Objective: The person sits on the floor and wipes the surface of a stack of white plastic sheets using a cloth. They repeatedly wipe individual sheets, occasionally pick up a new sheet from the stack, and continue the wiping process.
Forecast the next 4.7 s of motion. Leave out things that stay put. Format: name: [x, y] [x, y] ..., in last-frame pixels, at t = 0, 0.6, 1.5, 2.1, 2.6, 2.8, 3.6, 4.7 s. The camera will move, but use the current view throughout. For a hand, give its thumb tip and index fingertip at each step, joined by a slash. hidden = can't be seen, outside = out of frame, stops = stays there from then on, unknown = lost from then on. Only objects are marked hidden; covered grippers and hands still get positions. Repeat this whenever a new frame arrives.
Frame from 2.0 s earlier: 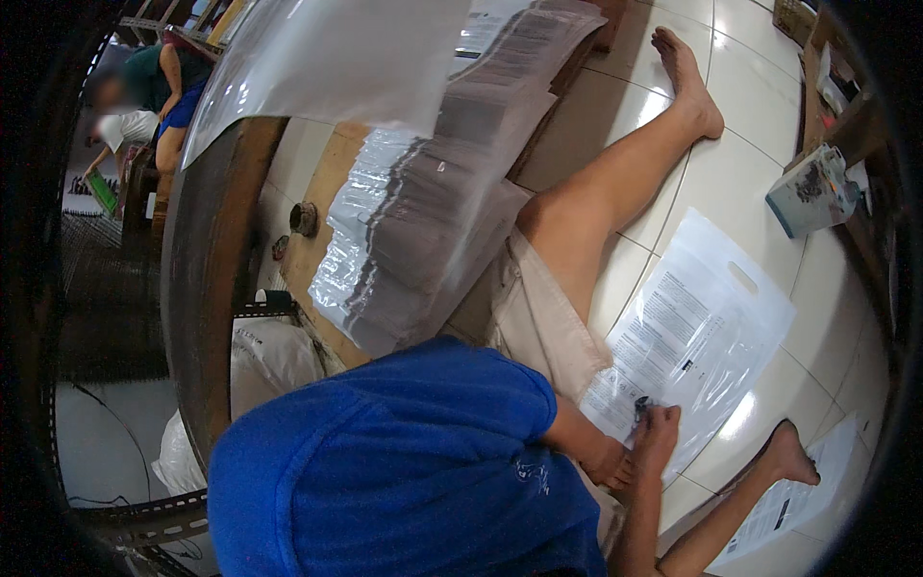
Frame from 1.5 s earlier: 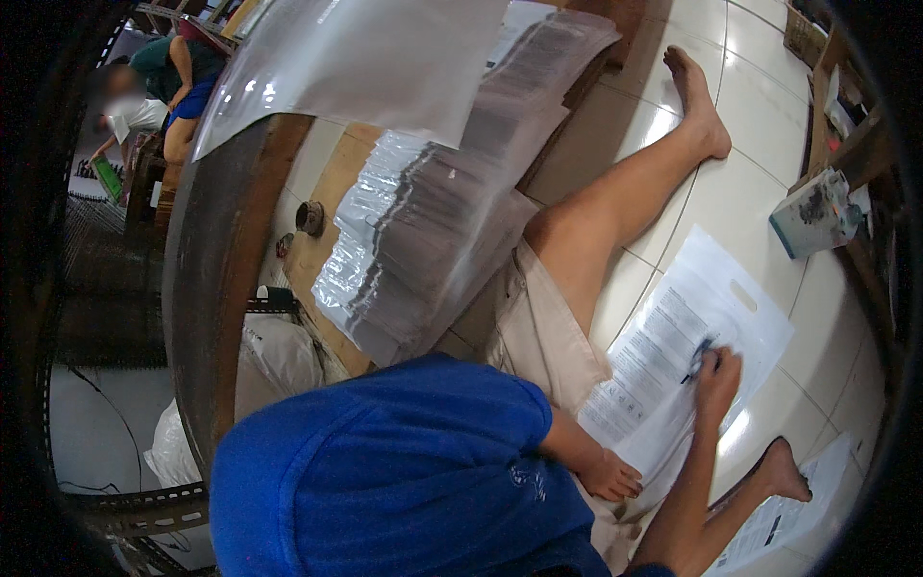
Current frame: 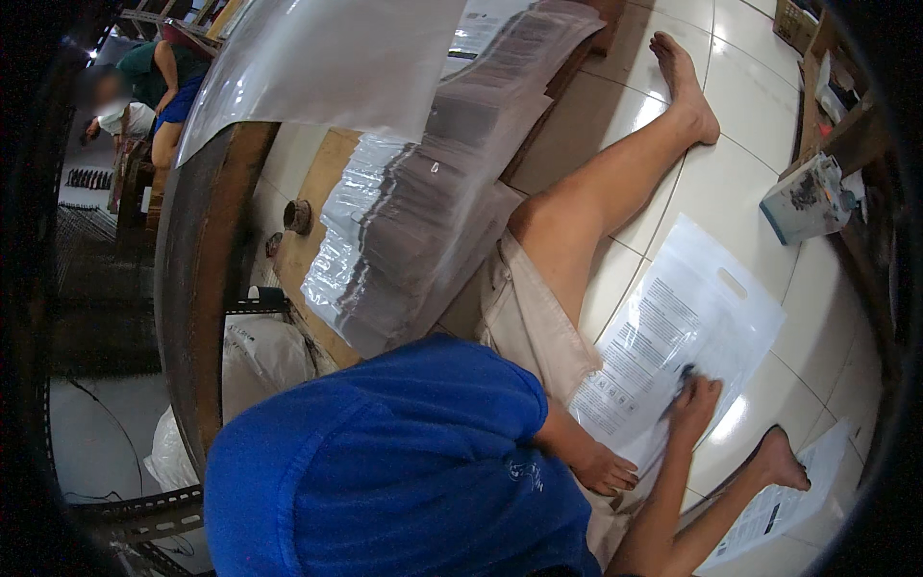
ink-stained grey cloth: [688, 378] [726, 405] [688, 406] [688, 400] [672, 388] [675, 402] [670, 417] [687, 438]
left hand: [597, 493]/[613, 492] [639, 468]/[638, 454] [683, 392]/[695, 387] [683, 391]/[684, 379] [696, 342]/[697, 354] [698, 349]/[704, 350] [686, 373]/[685, 386] [674, 385]/[670, 378]
right hand: [691, 386]/[695, 381] [732, 415]/[739, 399] [700, 421]/[714, 401] [718, 421]/[715, 410] [694, 431]/[684, 419] [708, 443]/[698, 423] [706, 445]/[696, 430] [708, 444]/[712, 430]

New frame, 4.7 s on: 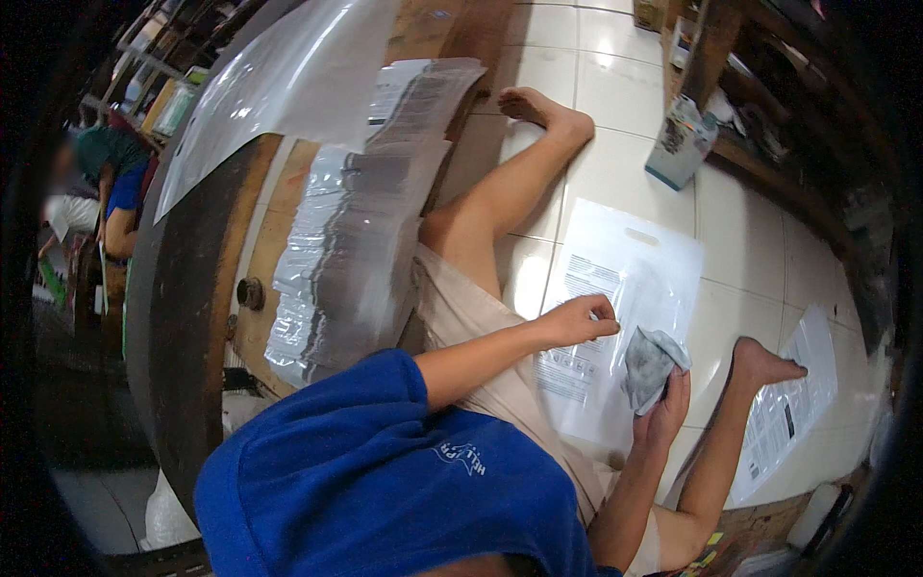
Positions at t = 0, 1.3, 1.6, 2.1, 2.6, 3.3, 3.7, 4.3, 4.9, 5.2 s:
ink-stained grey cloth: [650, 366] [696, 321] [692, 334] [720, 323] [685, 331] [681, 312] [680, 307] [682, 302] [712, 326] [687, 381]
translucent plastic solvent bottle: [681, 144] [675, 135] [686, 144] [688, 252] [628, 232] [674, 202] [678, 196] [662, 194] [684, 164] [680, 139]
left hand: [617, 328]/[613, 326] [692, 149]/[669, 95] [691, 149]/[681, 105] [669, 267]/[702, 219] [677, 307]/[708, 286] [698, 297]/[714, 286] [698, 293]/[715, 285] [695, 282]/[708, 273] [682, 157]/[682, 118] [676, 136]/[661, 103]
right hand: [673, 362]/[671, 350] [718, 307]/[706, 300] [714, 321]/[708, 316] [737, 335]/[733, 325] [700, 324]/[692, 312] [704, 315]/[693, 296] [702, 311]/[693, 291] [702, 304]/[693, 287] [726, 336]/[726, 321] [694, 380]/[705, 364]

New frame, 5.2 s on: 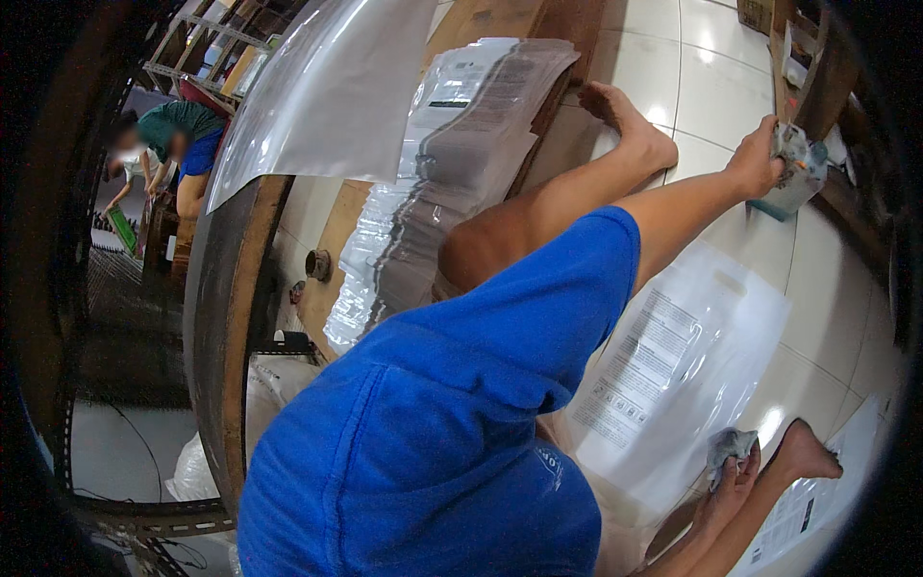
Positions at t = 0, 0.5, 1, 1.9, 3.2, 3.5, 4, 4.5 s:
ink-stained grey cloth: [730, 453] [659, 437] [682, 358] [709, 332] [703, 308] [612, 414] [651, 370] [673, 286]
left hand: [784, 170]/[771, 125] [601, 492]/[610, 480] [600, 502]/[627, 483] [596, 502]/[604, 469] [591, 491]/[591, 456] [581, 496]/[580, 461] [583, 488]/[586, 448] [585, 485]/[587, 454]
right hand: [736, 457]/[753, 439] [659, 451]/[668, 434] [685, 367]/[689, 356] [716, 339]/[721, 330] [705, 312]/[710, 304] [613, 418]/[615, 410] [645, 377]/[652, 368] [673, 292]/[680, 284]

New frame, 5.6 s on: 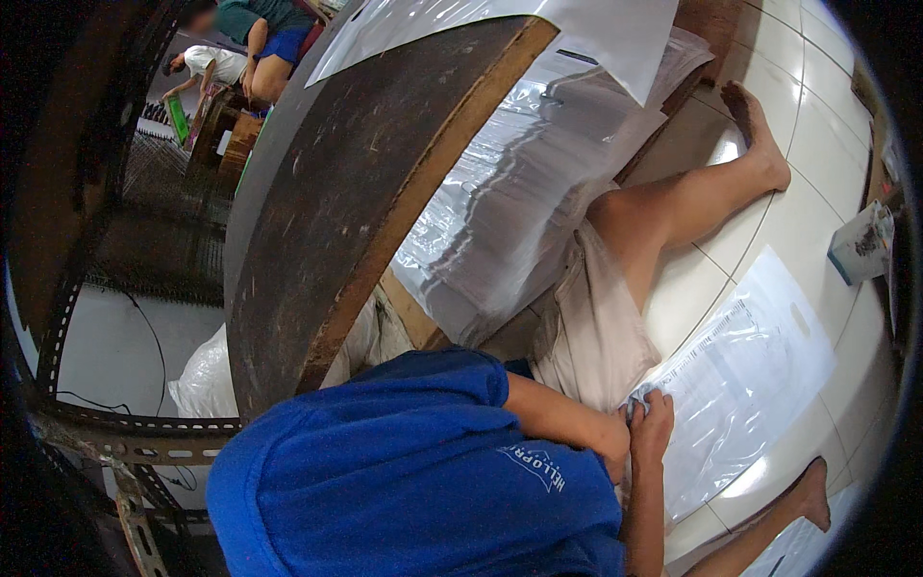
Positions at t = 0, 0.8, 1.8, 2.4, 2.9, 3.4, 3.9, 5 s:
ink-stained grey cloth: [640, 400] [633, 408] [733, 306] [724, 305] [796, 363] [810, 390] [763, 291] [806, 369]
left hand: [608, 477]/[614, 445] [610, 483]/[607, 465] [708, 326]/[752, 281] [702, 333]/[741, 275] stops
right hand: [642, 407]/[649, 400] [640, 412]/[643, 401] [735, 302]/[744, 294] [730, 307]/[739, 300] [800, 355]/[803, 357] [815, 384]/[820, 387] [761, 297]/[771, 289] [807, 373]/[811, 369]

